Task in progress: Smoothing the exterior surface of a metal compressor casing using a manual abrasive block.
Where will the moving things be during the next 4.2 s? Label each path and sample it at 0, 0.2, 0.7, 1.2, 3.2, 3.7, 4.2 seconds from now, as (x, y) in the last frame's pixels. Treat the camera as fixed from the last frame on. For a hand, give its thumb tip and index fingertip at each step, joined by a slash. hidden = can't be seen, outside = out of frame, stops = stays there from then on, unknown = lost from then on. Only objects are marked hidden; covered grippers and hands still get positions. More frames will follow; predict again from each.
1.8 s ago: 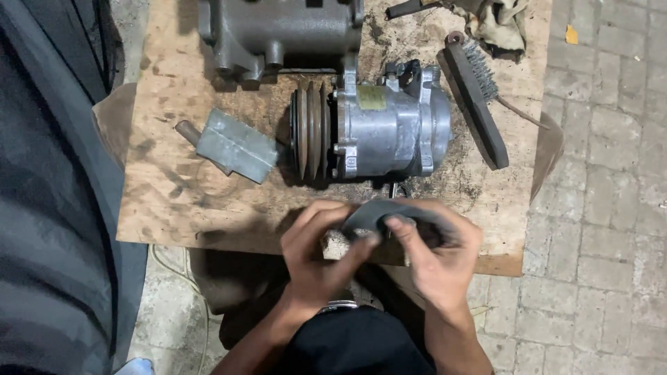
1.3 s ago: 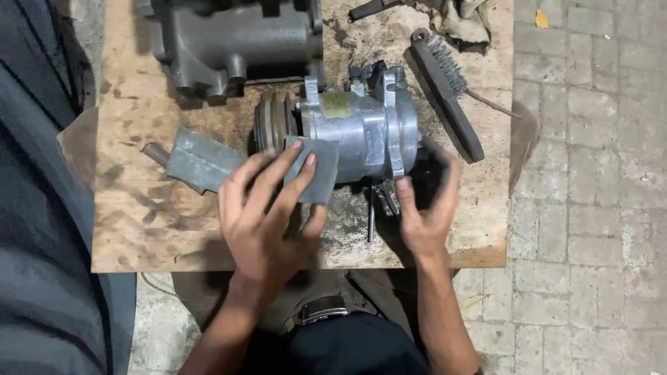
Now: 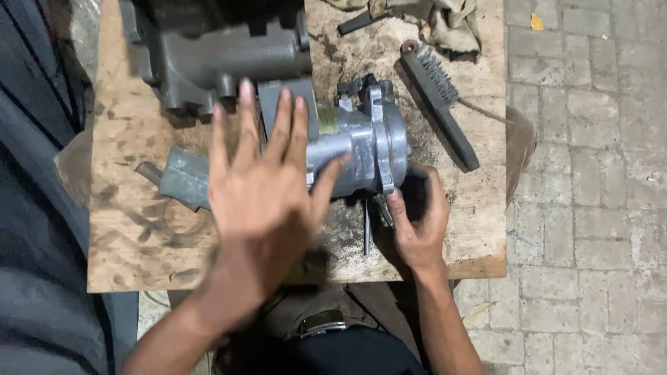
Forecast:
dark gray folded sandpaper: (288, 109) (289, 118) (284, 93) (289, 118) (313, 115) (379, 172) (382, 168)
left hand: (354, 157)/(306, 93) (356, 153)/(306, 98) (339, 137)/(297, 79) (347, 159)/(301, 140) (324, 132)/(330, 106) (395, 196)/(403, 173) (407, 218)/(398, 167)

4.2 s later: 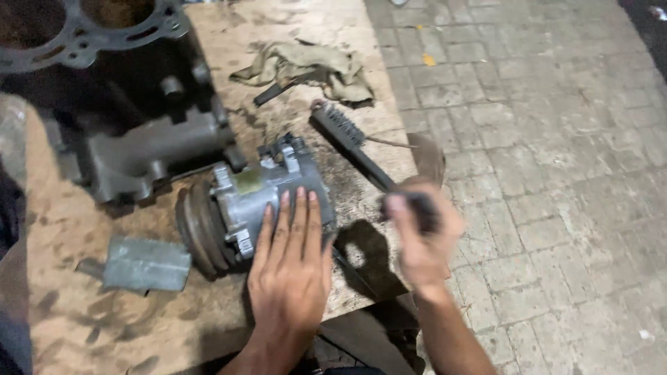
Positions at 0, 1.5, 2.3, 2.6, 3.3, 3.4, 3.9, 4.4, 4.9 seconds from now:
dark gray folded sandpaper: (306, 206) (298, 195) (308, 203) (306, 204) (292, 229) (294, 235) (280, 229) (271, 201) (277, 179)
left hand: (339, 243)/(315, 203) (303, 232)/(307, 193) (324, 226)/(319, 202) (318, 221)/(316, 202) (268, 253)/(232, 210) (265, 243)/(237, 200) (231, 230)/(231, 202) (238, 226)/(233, 202) (236, 232)/(234, 202)
right hand: (400, 201)/(396, 205) (333, 218)/(332, 224) (333, 216)/(337, 227) (334, 216)/(334, 230) (292, 256)/(286, 212) (289, 269)/(292, 214) (270, 265)/(281, 200) (262, 238)/(277, 174) (260, 229)/(282, 152)

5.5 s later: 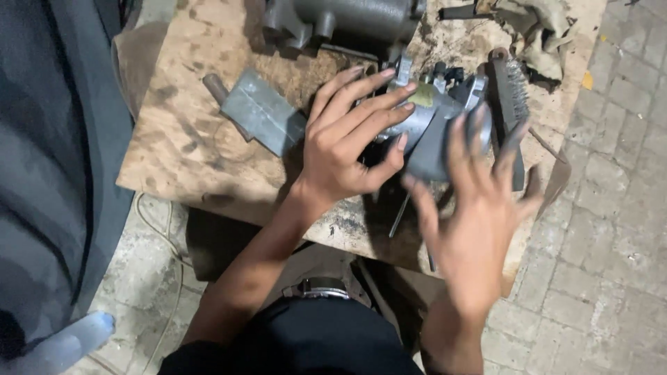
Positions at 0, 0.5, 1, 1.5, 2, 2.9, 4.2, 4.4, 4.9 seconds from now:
dark gray folded sandpaper: (438, 144) (430, 149) (455, 152) (460, 152) (478, 108) (451, 131) (414, 143) (425, 118) (422, 102)
left hand: (404, 133)/(414, 108) (404, 134)/(415, 105) (410, 133)/(413, 109) (405, 132)/(411, 110) (407, 132)/(408, 108) (407, 133)/(411, 110) (386, 115)/(405, 84) (386, 113)/(407, 83) (379, 111)/(402, 75)
right hand: (406, 173)/(462, 112) (388, 172)/(454, 112) (424, 188)/(466, 133) (401, 191)/(481, 132) (395, 171)/(499, 98) (405, 174)/(463, 119) (387, 179)/(422, 129) (396, 166)/(427, 86) (367, 167)/(411, 95)

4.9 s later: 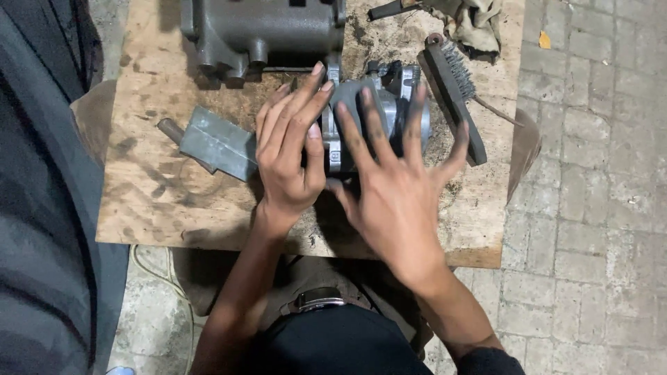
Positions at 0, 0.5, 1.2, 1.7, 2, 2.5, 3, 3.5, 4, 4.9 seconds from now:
silver metal compressor with pulley: (354, 125) (350, 123) (351, 127) (358, 125) (362, 124) (363, 127) (363, 127) (362, 127) (360, 124) (364, 154)
dark gray folded sandpaper: (355, 108) (356, 125) (412, 184) (448, 177) (446, 179) (446, 177) (439, 175) (462, 177) (462, 114) (416, 139)
left hand: (312, 127)/(328, 89) (313, 127)/(329, 92) (309, 129)/(326, 96) (326, 130)/(339, 101) (360, 176)/(344, 106) (358, 183)/(349, 67) (334, 114)/(301, 48) (362, 137)/(337, 60) (377, 157)/(335, 59) (370, 147)/(355, 128)
right hand: (323, 179)/(342, 105) (329, 187)/(347, 117) (428, 198)/(422, 184) (455, 181)/(478, 181) (457, 183)/(465, 183) (459, 182)/(464, 178) (459, 177)/(465, 177) (477, 179)/(478, 168) (501, 130)/(489, 90) (438, 168)/(439, 131)

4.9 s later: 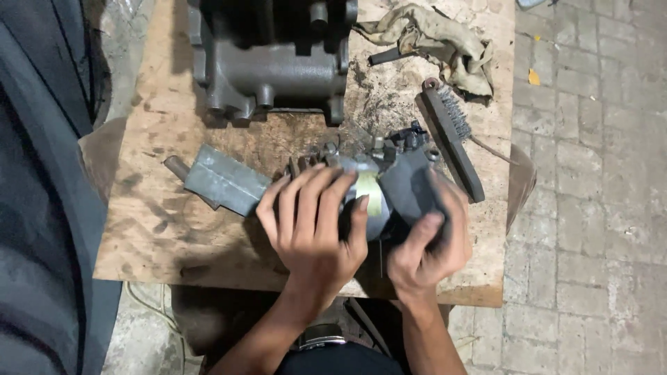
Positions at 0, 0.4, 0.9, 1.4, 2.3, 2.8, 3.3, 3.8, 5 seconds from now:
silver metal compressor with pulley: (360, 200) (357, 206) (358, 203) (356, 205) (350, 206) (360, 208) (359, 208) (360, 207) (463, 201)
dark gray folded sandpaper: (411, 185) (414, 209) (450, 173) (441, 154) (412, 134) (451, 156) (439, 150) (389, 135) (537, 177)
left hand: (366, 197)/(351, 175) (361, 218)/(349, 200) (326, 220)/(289, 157) (292, 201)/(281, 149) (289, 229)/(271, 152) (336, 231)/(296, 158) (339, 219)/(282, 159) (344, 232)/(277, 175) (427, 160)/(426, 121)
right hand: (432, 216)/(432, 178) (425, 240)/(433, 212) (460, 190)/(479, 162) (454, 156)/(445, 156) (459, 140)/(434, 118) (469, 174)/(480, 153) (444, 164)/(451, 153) (431, 146)/(429, 134) (591, 235)/(567, 175)

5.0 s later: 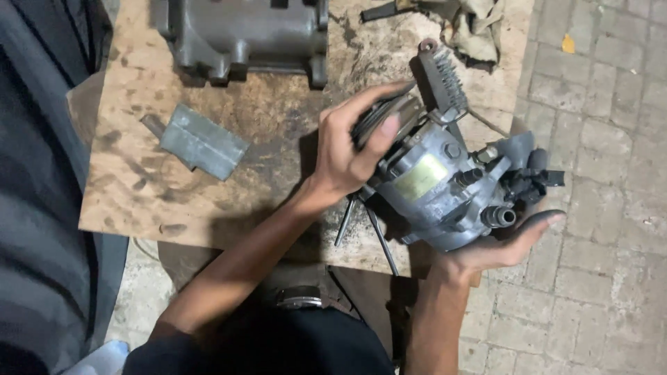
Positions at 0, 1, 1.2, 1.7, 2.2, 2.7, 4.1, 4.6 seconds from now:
silver metal compressor with pulley: (432, 175) (377, 170) (360, 172) (315, 153) (306, 153) (278, 178) (275, 145) (270, 146)
dark gray folded sandpaper: (513, 152) (473, 185) (456, 181) (385, 163) (383, 134) (376, 167) (388, 144) (334, 38)
left hand: (386, 128)/(400, 85) (359, 242)/(363, 172) (320, 220)/(339, 173) (234, 128)/(256, 149) (233, 112)/(238, 102) (218, 131)/(244, 141) (140, 197)/(191, 122) (138, 183)/(187, 130)
right hand: (558, 217)/(547, 152) (484, 279)/(505, 194) (437, 265)/(487, 199) (370, 218)/(391, 205) (366, 179)/(420, 139) (388, 213)/(411, 178) (327, 195)/(381, 147) (280, 133)/(319, 38)

